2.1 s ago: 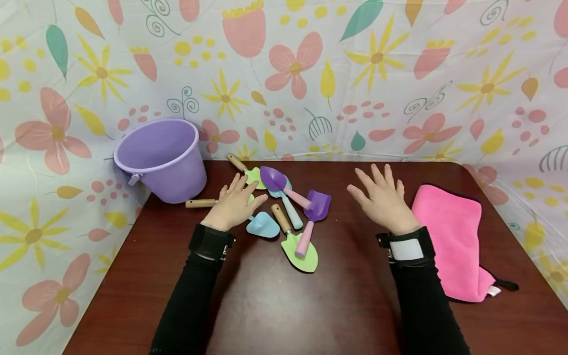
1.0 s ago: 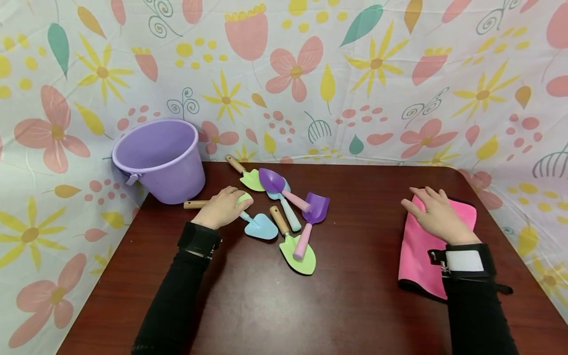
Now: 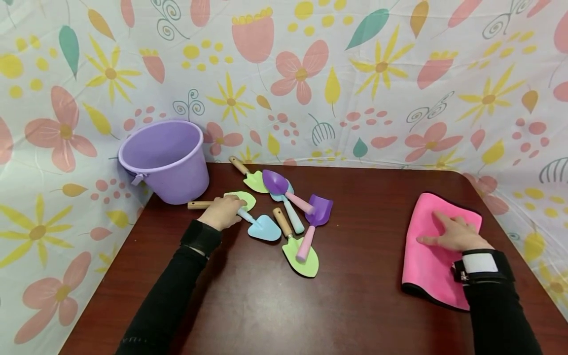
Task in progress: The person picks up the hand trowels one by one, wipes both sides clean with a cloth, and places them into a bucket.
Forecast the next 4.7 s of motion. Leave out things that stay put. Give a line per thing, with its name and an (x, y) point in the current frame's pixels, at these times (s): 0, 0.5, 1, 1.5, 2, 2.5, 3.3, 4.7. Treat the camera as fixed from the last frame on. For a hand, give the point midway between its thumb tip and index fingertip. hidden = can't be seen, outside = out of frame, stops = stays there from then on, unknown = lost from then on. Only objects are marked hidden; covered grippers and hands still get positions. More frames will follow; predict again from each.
light blue hand trowel: (255, 223) (254, 222) (256, 224) (254, 221) (258, 211) (269, 193) (287, 172) (306, 187)
pink cloth with black trim: (441, 250) (438, 253) (433, 257) (426, 255) (414, 240) (387, 209) (353, 193) (326, 200)
left hand: (252, 213) (252, 216) (250, 216) (247, 217) (249, 215) (263, 205) (286, 186) (314, 194)
right hand: (438, 226) (435, 226) (433, 230) (429, 229) (427, 214) (411, 177) (375, 163) (325, 175)

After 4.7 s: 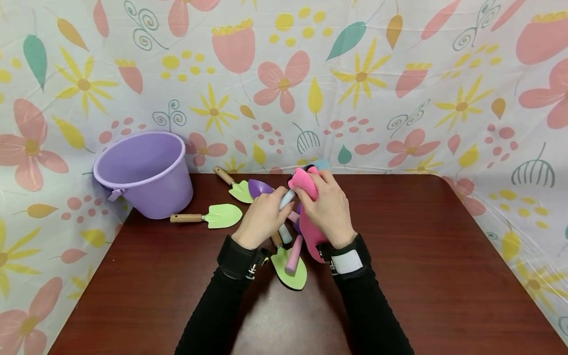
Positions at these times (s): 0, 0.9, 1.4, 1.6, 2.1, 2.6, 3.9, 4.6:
light blue hand trowel: (291, 195) (304, 191) (311, 193) (315, 194) (310, 192) (300, 199) (304, 189) (303, 185)
pink cloth with black trim: (310, 210) (321, 211) (339, 205) (347, 204) (335, 203) (320, 208) (338, 207) (327, 218)
left hand: (299, 203) (303, 205) (308, 211) (310, 212) (308, 209) (307, 208) (303, 204) (305, 201)
right hand: (310, 183) (332, 175) (356, 170) (365, 168) (342, 174) (322, 182) (345, 174) (326, 190)

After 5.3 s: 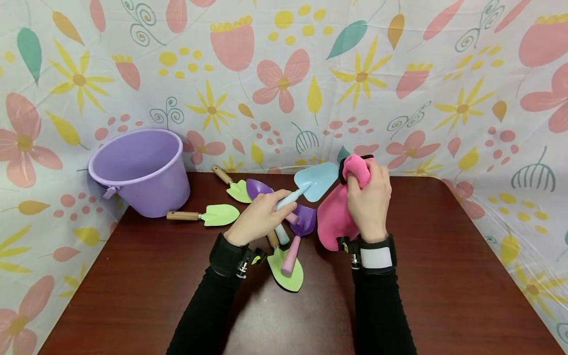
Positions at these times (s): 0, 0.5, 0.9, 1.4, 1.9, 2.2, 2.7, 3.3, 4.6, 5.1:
light blue hand trowel: (304, 188) (305, 185) (310, 188) (309, 193) (305, 198) (303, 198) (295, 194) (307, 197) (300, 195) (295, 181)
pink cloth with black trim: (342, 204) (323, 204) (313, 198) (316, 191) (328, 185) (341, 178) (348, 179) (309, 198) (343, 180) (331, 184)
left hand: (304, 205) (305, 202) (308, 206) (302, 211) (295, 215) (299, 217) (286, 209) (297, 213) (293, 211) (294, 198)
right hand: (364, 169) (349, 169) (346, 162) (350, 162) (364, 159) (377, 158) (384, 158) (347, 167) (380, 157) (378, 158)

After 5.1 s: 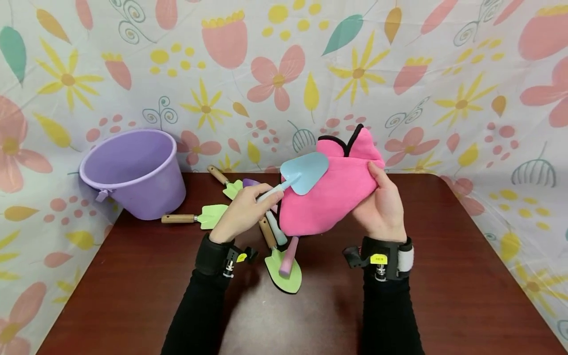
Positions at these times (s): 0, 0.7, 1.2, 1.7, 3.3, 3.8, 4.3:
light blue hand trowel: (291, 181) (297, 187) (301, 195) (301, 200) (232, 184) (188, 166) (143, 150)
pink cloth with black trim: (328, 183) (307, 194) (320, 188) (344, 181) (407, 177) (413, 188) (419, 197)
left hand: (290, 199) (295, 204) (298, 209) (297, 211) (231, 190) (187, 172) (143, 156)
right hand: (376, 157) (345, 161) (361, 157) (390, 157) (452, 150) unknown

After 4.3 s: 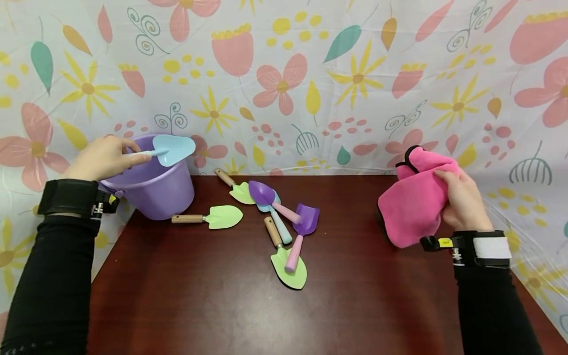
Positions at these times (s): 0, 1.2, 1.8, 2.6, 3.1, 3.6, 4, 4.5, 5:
light blue hand trowel: (159, 152) (154, 176) hidden hidden hidden (123, 183) stops
pink cloth with black trim: (417, 195) (393, 224) (384, 229) (377, 228) (372, 226) (372, 225) (373, 228) stops
left hand: (157, 158) (153, 183) (150, 177) (166, 171) (177, 160) (206, 178) (210, 213) (210, 221) (214, 222)
right hand: (440, 166) (404, 201) (383, 214) (373, 213) (372, 207) (377, 207) (376, 213) (374, 221) (381, 218)

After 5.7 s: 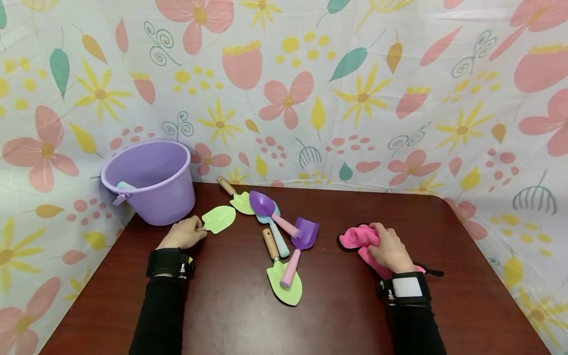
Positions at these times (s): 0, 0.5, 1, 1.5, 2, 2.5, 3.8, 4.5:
pink cloth with black trim: (371, 248) (378, 242) (380, 222) (362, 207) (346, 198) (325, 198) (323, 200) (340, 197)
green trowel with wooden handle: (205, 227) (203, 219) (217, 211) (250, 199) (270, 200) (278, 202) (288, 205) (276, 199)
left hand: (211, 232) (210, 225) (227, 218) (256, 208) (278, 208) (286, 210) (297, 211) (287, 205)
right hand: (379, 237) (389, 224) (396, 198) (378, 184) (358, 176) (334, 185) (332, 186) (355, 179)

